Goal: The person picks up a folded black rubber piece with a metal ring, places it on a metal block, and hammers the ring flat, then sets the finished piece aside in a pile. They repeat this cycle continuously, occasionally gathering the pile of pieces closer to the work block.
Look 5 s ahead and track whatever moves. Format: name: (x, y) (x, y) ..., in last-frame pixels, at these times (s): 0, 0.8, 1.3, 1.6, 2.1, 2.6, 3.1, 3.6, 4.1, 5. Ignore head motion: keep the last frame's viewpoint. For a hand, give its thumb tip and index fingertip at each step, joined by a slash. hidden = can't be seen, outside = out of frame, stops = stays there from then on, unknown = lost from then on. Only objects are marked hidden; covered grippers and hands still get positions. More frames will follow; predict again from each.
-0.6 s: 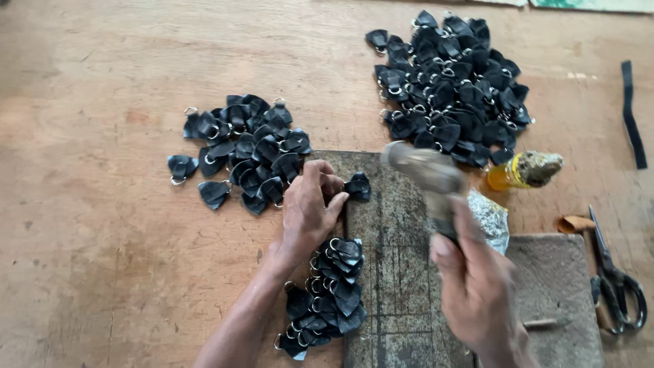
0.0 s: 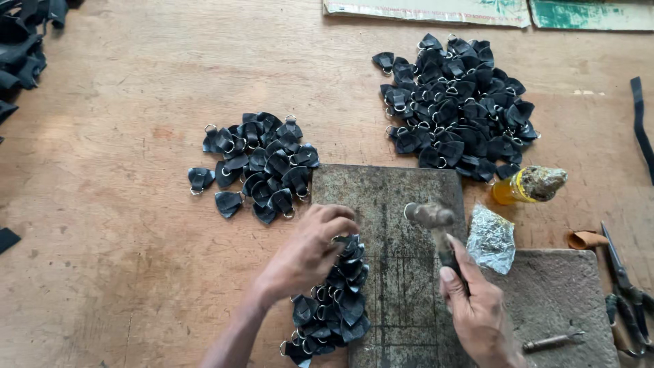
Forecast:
ball-peen hammer: (435, 223) (423, 231) (422, 230) (422, 230) (423, 231) (565, 235) (595, 207) (540, 210) (435, 211) (431, 235)
black rubber piece with metal ring: (347, 246) (332, 270) (332, 270) (332, 270) (332, 270) hidden hidden hidden hidden hidden
black rubber piece with metal ring: hidden hidden (354, 192) (351, 191) (371, 203) (372, 207) (373, 209) (372, 210) (371, 226) (349, 270)
left hand: (344, 252)/(357, 238) (301, 199)/(298, 157) (341, 208)/(360, 174) (347, 216)/(337, 189) (360, 212)/(356, 183) (360, 216)/(350, 177) (360, 215)/(350, 178) (359, 216)/(350, 178) (357, 229)/(357, 198) (303, 165)/(305, 164)
right hand: (442, 273)/(449, 233) (433, 275)/(439, 240) (434, 275)/(437, 240) (434, 275)/(438, 241) (435, 276)/(439, 242) (516, 292)/(509, 272) (527, 273)/(534, 241) (502, 270)/(501, 236) (441, 266)/(446, 226) (440, 282)/(443, 250)

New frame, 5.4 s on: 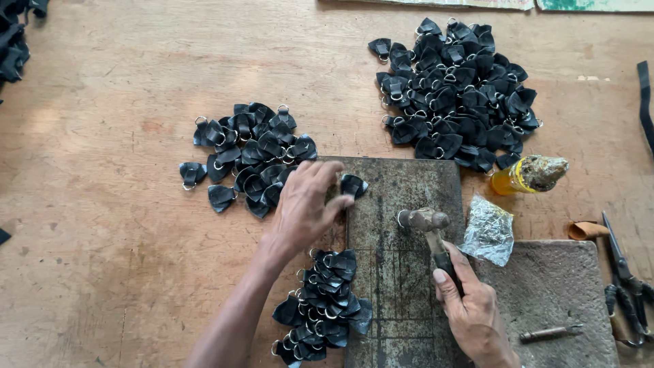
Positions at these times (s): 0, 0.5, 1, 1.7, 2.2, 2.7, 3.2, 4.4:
ball-peen hammer: (428, 227) (426, 230) (537, 232) (452, 187) (442, 195) (432, 225) (419, 230) (397, 204)
black rubber piece with metal ring: (353, 186) (367, 186) (371, 197) (372, 201) (372, 199) (355, 261) stops
black rubber piece with metal ring: (272, 195) (272, 195) (272, 195) (272, 195) (272, 195) (272, 195) (310, 190) (367, 195)
left hand: (349, 198)/(340, 169) (357, 204)/(356, 195) (361, 211)/(351, 183) (360, 209)/(349, 176) (360, 207)/(348, 178) (327, 247)/(323, 222) (308, 192)/(305, 190) (356, 207)/(347, 172)
right hand: (439, 274)/(442, 242) (435, 276)/(440, 243) (510, 294)/(513, 266) (439, 236)/(441, 202) (435, 250)/(445, 210) (439, 274)/(446, 240) (430, 275)/(438, 243) (421, 246)/(416, 221)

